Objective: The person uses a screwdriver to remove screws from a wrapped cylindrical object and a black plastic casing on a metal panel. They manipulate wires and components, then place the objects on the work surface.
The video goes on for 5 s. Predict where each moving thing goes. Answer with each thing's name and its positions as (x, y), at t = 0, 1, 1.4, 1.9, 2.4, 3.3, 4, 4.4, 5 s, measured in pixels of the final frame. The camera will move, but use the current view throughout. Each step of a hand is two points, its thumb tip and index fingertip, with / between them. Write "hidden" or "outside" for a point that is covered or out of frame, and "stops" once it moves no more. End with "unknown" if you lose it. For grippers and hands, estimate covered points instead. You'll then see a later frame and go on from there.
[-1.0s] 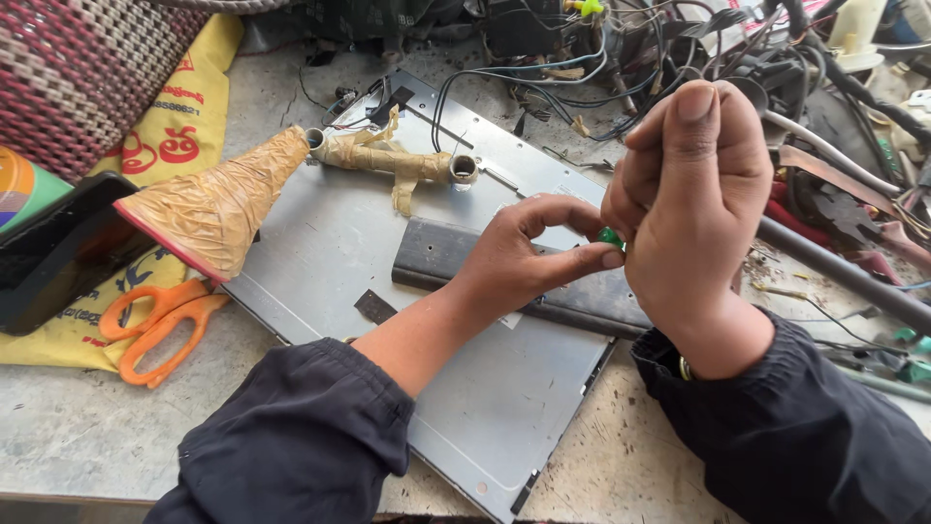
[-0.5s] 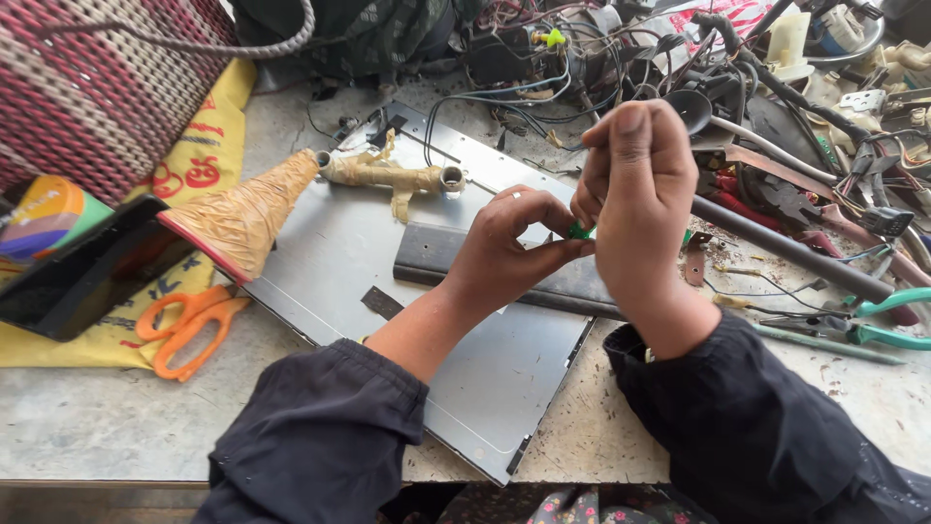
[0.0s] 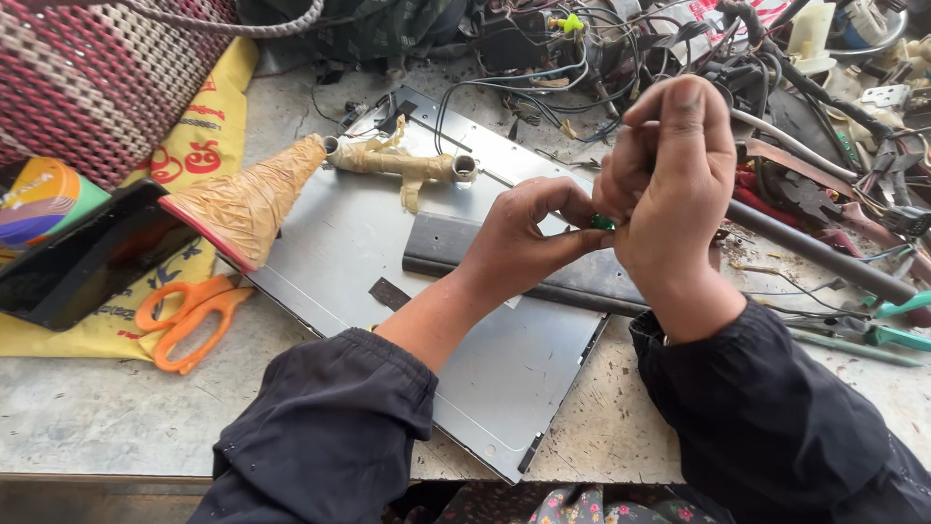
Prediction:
long black plastic casing with bracket: (541, 268) (540, 282) (544, 259) (534, 194) (520, 227) (484, 256) (503, 208) (509, 197) (486, 236)
green-handled screwdriver: (605, 221) (705, 269) stops
left hand: (608, 244)/(595, 220) (541, 276)/(509, 219) (527, 274)/(534, 260) (340, 131)/(394, 121) (407, 150)/(416, 107) (294, 157)/(396, 179) (299, 152)/(436, 124) (406, 160)/(484, 144) (416, 173)/(471, 175)
right hand: (697, 85)/(638, 126) (635, 257)/(634, 207) (639, 276)/(652, 237) (636, 238)/(673, 254) (584, 271)/(600, 223) (579, 321)/(548, 276) (553, 291)/(574, 217) (546, 294)/(580, 212) (545, 315)/(560, 221)

